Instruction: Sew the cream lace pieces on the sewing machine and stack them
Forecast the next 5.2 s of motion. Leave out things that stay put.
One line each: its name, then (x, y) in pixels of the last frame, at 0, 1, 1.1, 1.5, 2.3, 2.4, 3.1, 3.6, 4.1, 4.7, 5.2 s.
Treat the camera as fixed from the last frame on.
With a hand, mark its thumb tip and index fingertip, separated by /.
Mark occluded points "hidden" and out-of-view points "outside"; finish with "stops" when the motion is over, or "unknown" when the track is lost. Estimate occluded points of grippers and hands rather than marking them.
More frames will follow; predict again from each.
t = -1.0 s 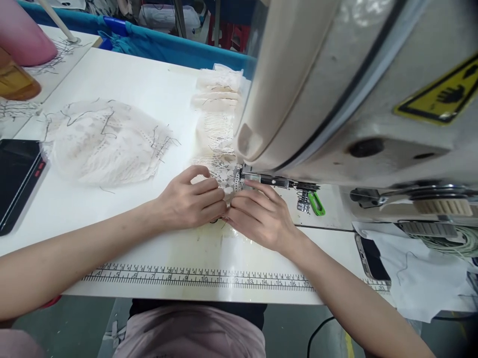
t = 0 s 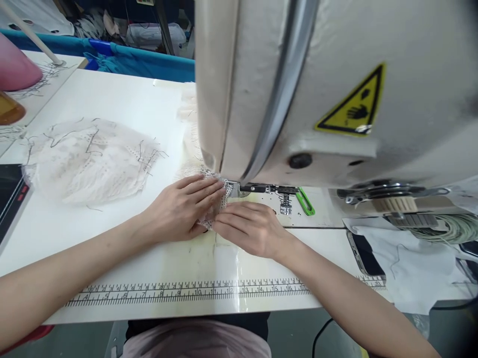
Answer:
cream lace piece: (205, 191) (211, 192) (211, 192) (211, 192) (201, 183) (200, 181) (197, 176) (199, 172) stops
left hand: (210, 215)/(224, 193) (213, 215)/(224, 191) (214, 215)/(225, 192) (214, 216)/(230, 193) (214, 206)/(220, 197) (213, 206)/(221, 195) (216, 209)/(227, 194) (216, 207)/(226, 191) (215, 204)/(223, 190) stops
right hand: (220, 224)/(217, 228) (237, 210)/(229, 214) (239, 207)/(231, 212) (244, 204)/(234, 205) (237, 204)/(229, 207) (237, 203)/(228, 205) (238, 197)/(230, 193) (239, 194)/(236, 186) (237, 199)/(233, 190) (236, 205)/(229, 193) (233, 203)/(231, 189)

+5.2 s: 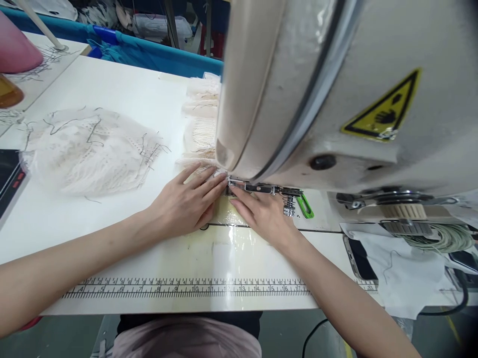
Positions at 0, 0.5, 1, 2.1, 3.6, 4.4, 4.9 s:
cream lace piece: (93, 151) (93, 151) (80, 144) (196, 253) (215, 224) (214, 212) (215, 209)
left hand: (215, 201)/(226, 188) (215, 201)/(225, 184) (148, 165)/(144, 167) (198, 191)/(196, 198) (225, 219)/(232, 192) (209, 249)/(215, 254) (225, 235)/(223, 223)
right hand: (234, 202)/(232, 188) (239, 198)/(240, 186) (255, 198)/(240, 193) (252, 192)/(246, 186) (249, 200)/(234, 190) (253, 213)/(238, 220) (238, 225)/(236, 225)

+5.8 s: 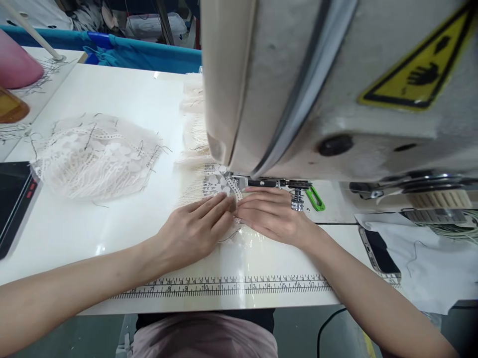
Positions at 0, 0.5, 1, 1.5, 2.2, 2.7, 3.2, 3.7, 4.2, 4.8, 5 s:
cream lace piece: (213, 199) (214, 198) (214, 195) (206, 189) (208, 189) (209, 189) (208, 187) (209, 185) stops
left hand: (223, 224)/(232, 213) (224, 218)/(236, 207) (226, 217)/(235, 209) (211, 204)/(220, 201) (219, 209)/(234, 194) (223, 210)/(236, 192) (224, 207)/(231, 198) (216, 201)/(223, 197) (217, 201)/(231, 189) (220, 202)/(230, 188) (221, 205)/(233, 190)
right hand: (241, 217)/(235, 218) (248, 209)/(240, 210) (245, 210)/(237, 210) (237, 207)/(225, 210) (247, 202)/(235, 202) (248, 195)/(239, 194) (248, 195)/(236, 192) (237, 202)/(231, 204) (234, 205)/(229, 205) (238, 203)/(231, 206) (240, 202)/(233, 204)

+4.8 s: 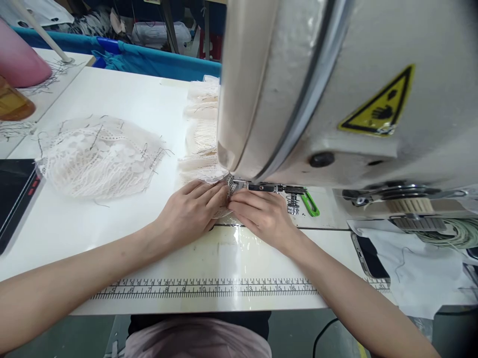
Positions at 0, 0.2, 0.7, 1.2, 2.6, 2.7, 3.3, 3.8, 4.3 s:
right hand: (238, 206)/(231, 209) (239, 206)/(232, 207) (245, 202)/(237, 198) (246, 202)/(239, 196) (246, 199)/(234, 199) (244, 199)/(234, 198) (246, 199)/(236, 198) (242, 194)/(234, 192) (241, 203)/(236, 195)

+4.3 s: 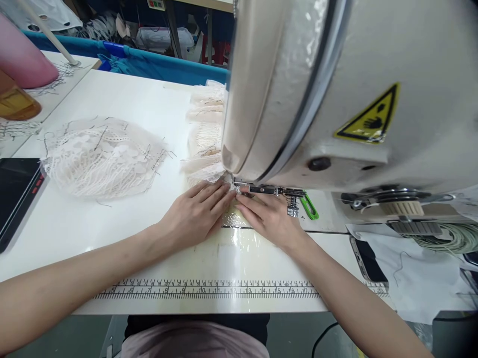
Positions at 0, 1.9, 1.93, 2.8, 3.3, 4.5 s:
cream lace piece: (211, 180) (215, 155) (215, 155) (203, 154) stops
cream lace piece: (105, 157) (105, 157) (105, 157) (108, 164) (207, 240) (211, 203)
right hand: (241, 205)/(237, 197) (250, 202)/(244, 191) (250, 201)/(245, 191) (249, 199)/(242, 195) (252, 210)/(226, 203) (251, 202)/(236, 199)

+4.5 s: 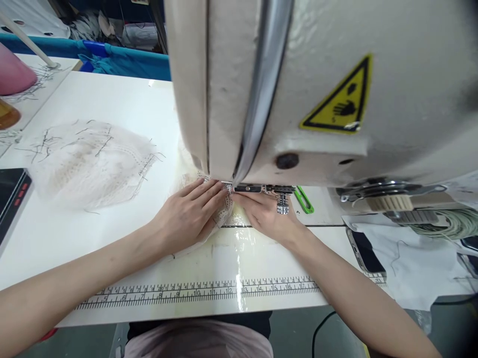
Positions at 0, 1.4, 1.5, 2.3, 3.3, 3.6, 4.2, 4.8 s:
cream lace piece: (203, 204) (204, 196) (206, 198) (205, 197) (209, 196) (211, 196) (203, 194) (201, 190)
left hand: (218, 212)/(229, 192) (187, 227)/(195, 220) (202, 213)/(209, 210) (210, 210)/(229, 196) (211, 212)/(227, 193) (214, 210)/(227, 193) (210, 207)/(214, 203) (209, 206)/(218, 195)
right hand: (243, 200)/(228, 198) (236, 211)/(224, 212) (235, 211)/(226, 213) (235, 208)/(224, 214) (236, 204)/(226, 208) (239, 203)/(230, 204) (235, 203)/(223, 203) (237, 202)/(226, 205)

